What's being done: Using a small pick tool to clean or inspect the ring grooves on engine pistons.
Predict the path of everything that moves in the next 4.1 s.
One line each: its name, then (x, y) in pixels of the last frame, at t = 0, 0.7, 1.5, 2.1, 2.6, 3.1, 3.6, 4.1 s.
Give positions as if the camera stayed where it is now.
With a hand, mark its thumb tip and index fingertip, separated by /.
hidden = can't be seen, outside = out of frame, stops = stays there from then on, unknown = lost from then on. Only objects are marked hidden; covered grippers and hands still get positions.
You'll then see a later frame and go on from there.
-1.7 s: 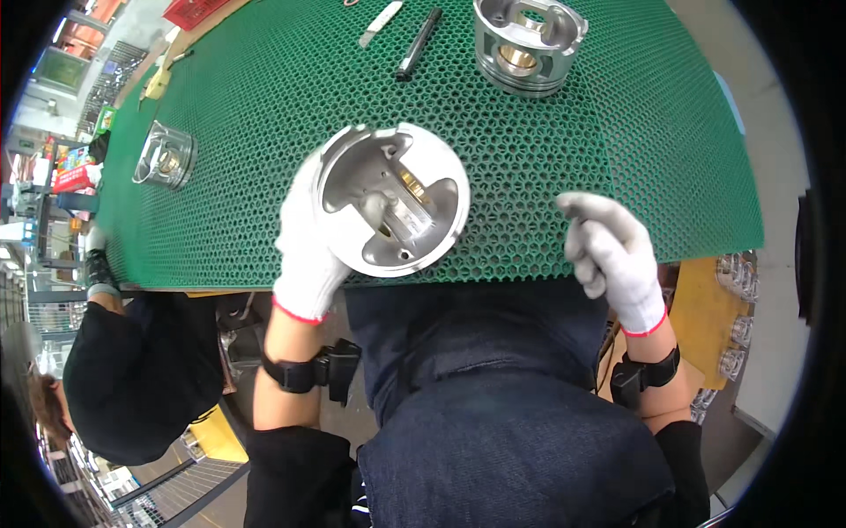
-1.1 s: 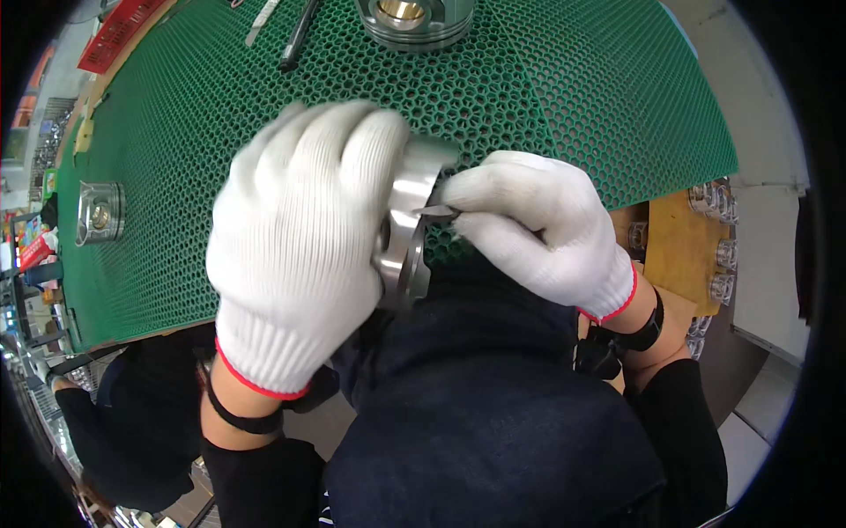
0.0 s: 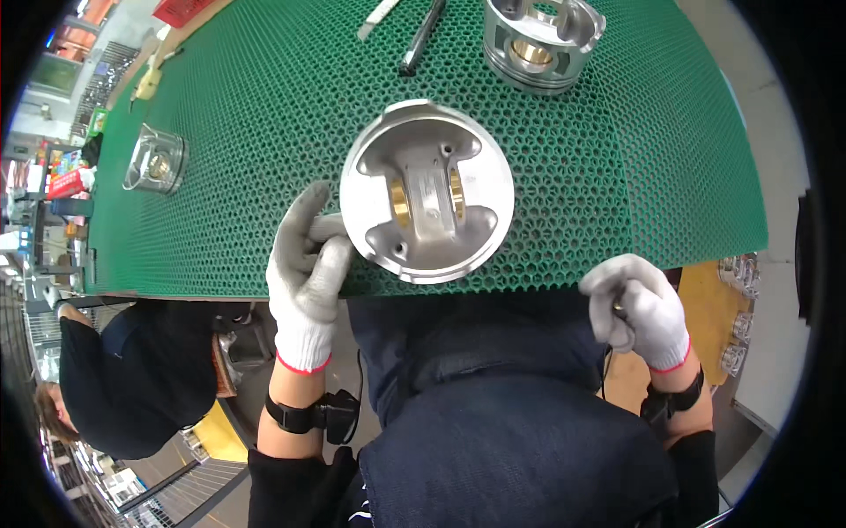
aluminium piston with brass bushings: (427, 193) (554, 235) (382, 207) (248, 105) (200, 119) stops
aluminium piston with brass bushings: (541, 42) (541, 42) (541, 42) (541, 42) (548, 28) (507, 156) (509, 232) (506, 245)
slim metal pick tool: (619, 310) (575, 214) (629, 199) (625, 205) (619, 204) (636, 214) (630, 203) (628, 204)
left hand: (362, 240)/(314, 179) (530, 217)/(562, 157) (343, 282)/(318, 205) (261, 150)/(240, 118) (567, 95)/(577, 28) (513, 204)/(500, 167) (491, 293)/(488, 260) (488, 288)/(484, 241)
right hand: (619, 287)/(577, 284) (584, 231)/(575, 241) (634, 207)/(645, 219) (628, 209)/(647, 223) (625, 216)/(641, 221) (638, 220)/(646, 212) (633, 212)/(638, 207) (631, 212)/(638, 208)

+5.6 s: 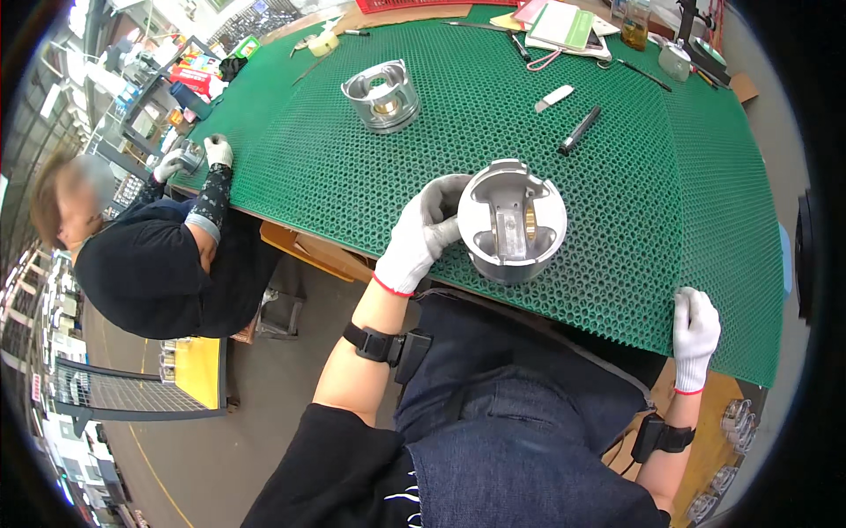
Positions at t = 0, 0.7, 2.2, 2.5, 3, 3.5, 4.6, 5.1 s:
aluminium piston with brass bushings: (512, 220) (510, 228) (545, 219) (560, 219) (619, 280) (646, 332) (550, 247) (533, 242)
slim metal pick tool: hidden hidden (622, 364) (635, 347) (655, 316) (662, 320) hidden (682, 231)
left hand: (482, 217)/(472, 180) (497, 227)/(493, 182) (538, 216)/(509, 163) (530, 275)/(485, 181) (609, 273)/(636, 235) (640, 312)/(669, 278) (498, 246)/(513, 184) (511, 305)/(548, 272)
right hand: (681, 296)/(683, 293) (685, 308)/(686, 302) (629, 371)/(628, 376) (612, 372)/(597, 381) (658, 329)/(634, 343) (664, 329)/(649, 340) (687, 259)/(685, 221) (710, 376)/(731, 347)

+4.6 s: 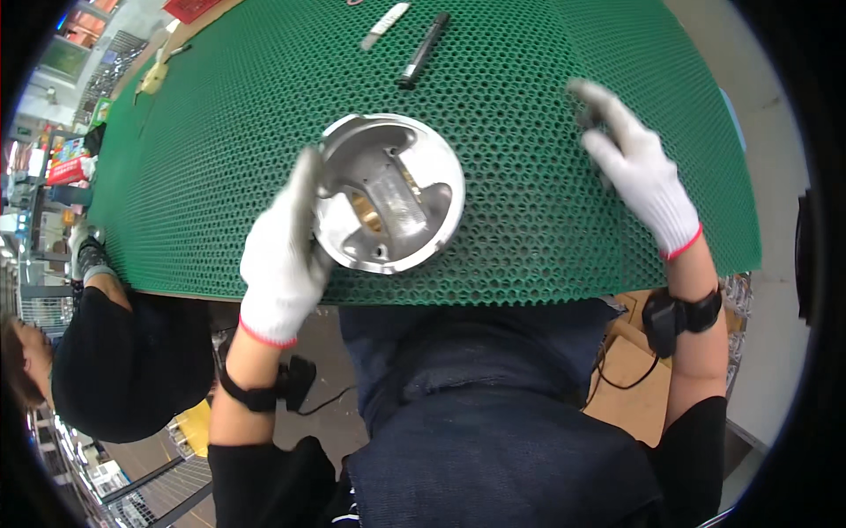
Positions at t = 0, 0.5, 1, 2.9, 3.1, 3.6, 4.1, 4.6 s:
aluminium piston with brass bushings: (387, 193) (363, 194) (171, 145) hidden (188, 140) stops
plain brown cardboard sheet: (628, 389) (628, 389) (612, 410) (151, 279) (182, 360) (278, 371) (276, 298) hidden
left hand: (334, 215)/(306, 146) (367, 278)/(384, 229) (185, 141)/(166, 122) (276, 436)/(192, 420) (277, 437)/(223, 418) (254, 397)/(241, 389) (231, 277)/(227, 272) (280, 294)/(282, 286)
right hand: (592, 137)/(574, 93) (673, 257)/(689, 221) (543, 466)/(553, 456) (381, 380)/(365, 329) (340, 380)/(342, 361) (379, 338)/(334, 326) (465, 258)/(425, 240) (591, 274)/(597, 240)

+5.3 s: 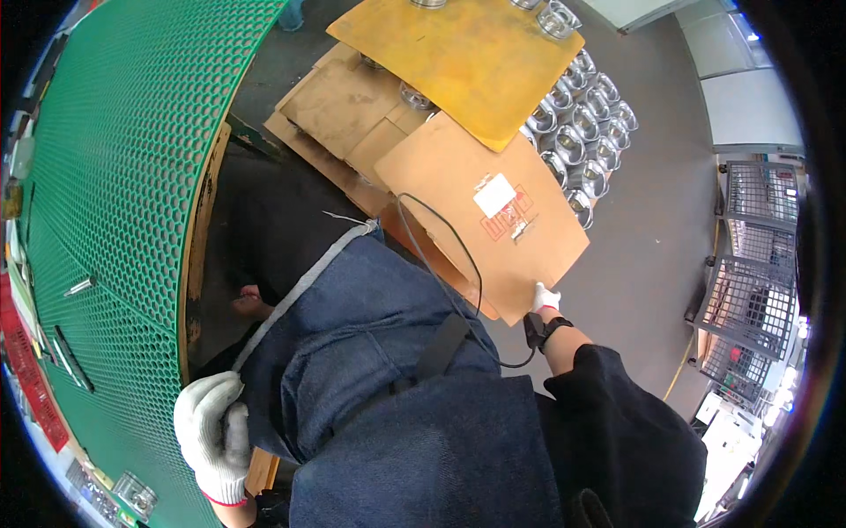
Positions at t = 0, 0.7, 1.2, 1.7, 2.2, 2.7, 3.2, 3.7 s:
aluminium piston with brass bushings: hidden (389, 255) hidden hidden hidden hidden hidden (440, 186)
cardboard sheet with white label: (486, 215) (586, 232) hidden (53, 324) (130, 330) (86, 463) (92, 459) (92, 459)
left hand: (241, 407)/(237, 388) (254, 420)/(247, 406) (252, 454)/(230, 447) (247, 526)/outside (199, 501)/(181, 473) outside/(124, 517) (195, 444)/(162, 415) (246, 389)/(222, 336)
right hand: (528, 282)/(535, 285) (671, 277)/(659, 269) unknown

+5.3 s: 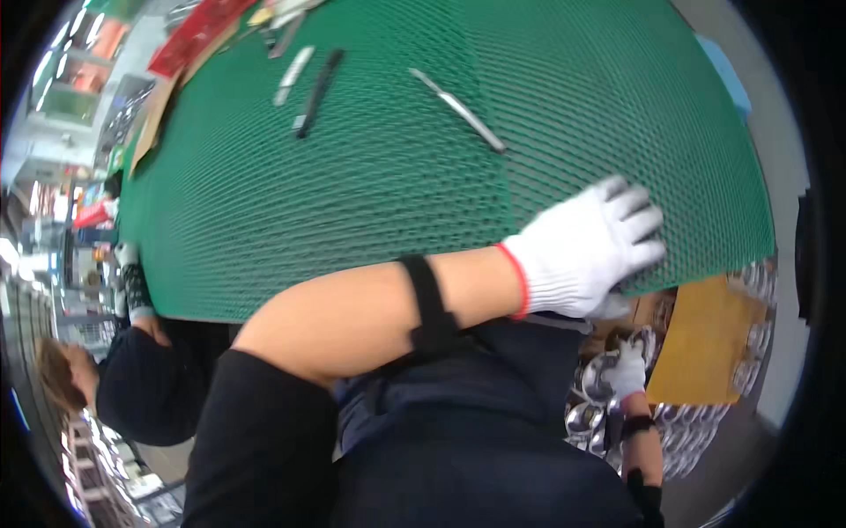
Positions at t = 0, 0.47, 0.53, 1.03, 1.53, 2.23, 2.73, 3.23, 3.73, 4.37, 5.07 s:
aluminium piston with brass bushings: (601, 378) (530, 522) outside (289, 191) (286, 185) (323, 325) (345, 303) (349, 259) (274, 262) (312, 299) (363, 273)
aluminium piston with brass bushings: (636, 346) (714, 378) (704, 370) (274, 97) (285, 113) stops
slim metal pick tool: (459, 111) (459, 111) (459, 111) (459, 111) (421, 100) (379, 327) (364, 291) (369, 321) (396, 317) (431, 310) (374, 310)
black marker pen: (319, 92) (319, 92) (319, 92) (249, 86) (266, 115) stops
white utility knife: (293, 74) (293, 74) (293, 74) (255, 71) (257, 87) stops
left hand: (617, 306)/(652, 243) (460, 228)/(472, 178) (380, 184)/(384, 136) (272, 125)/(266, 106) (290, 232)/(312, 206) (317, 309)/(295, 266) (336, 278)/(335, 228) (347, 187)/(377, 162) (265, 326)/(210, 254) (303, 271)/(297, 221) (363, 218)/(374, 177)
right hand: (607, 367)/(617, 341) (668, 454)/(694, 409) (651, 451)/(667, 402) (323, 151)/(285, 122) (457, 103)/(446, 81) (402, 336)/(381, 305) (391, 304)/(382, 281) (413, 320)/(393, 308) (430, 364)/(410, 349) (432, 326)/(427, 337) (383, 323)/(416, 315)

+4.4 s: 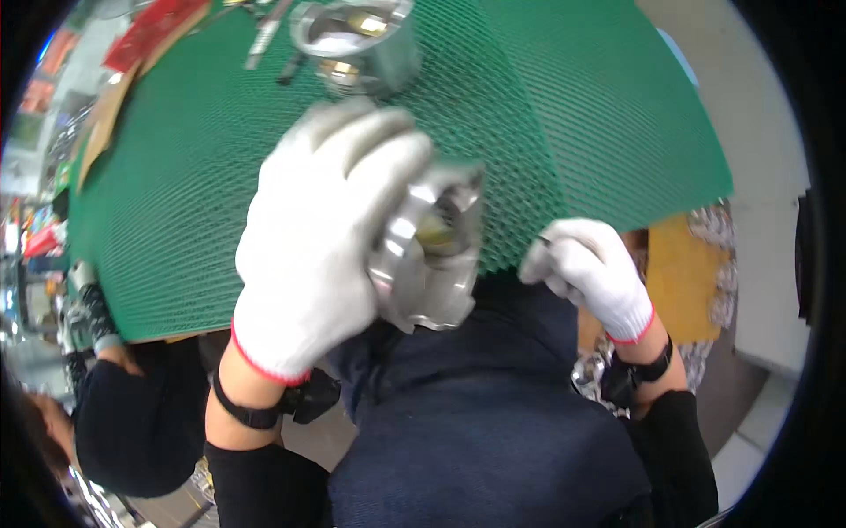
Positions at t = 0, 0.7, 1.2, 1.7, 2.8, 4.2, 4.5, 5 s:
aluminium piston with brass bushings: (416, 244) (459, 215) (323, 204) (122, 183) (122, 183) (122, 183) hidden hidden
aluminium piston with brass bushings: (357, 45) (357, 45) (357, 45) (357, 45) (341, 50) (427, 198) (399, 179) (370, 164)
slim metal pick tool: (543, 242) (504, 243) hidden hidden (601, 168) (479, 251) (492, 283) (531, 287)
left hand: (400, 213)/(418, 141) (460, 154)/(465, 116) (269, 262)/(243, 191) (306, 391)/(295, 295) (333, 95)/(353, 58) (441, 134)/(457, 99) (386, 141)/(398, 85) (330, 225)/(280, 173)
right hand: (547, 256)/(529, 276) (516, 255)/(533, 247) unknown

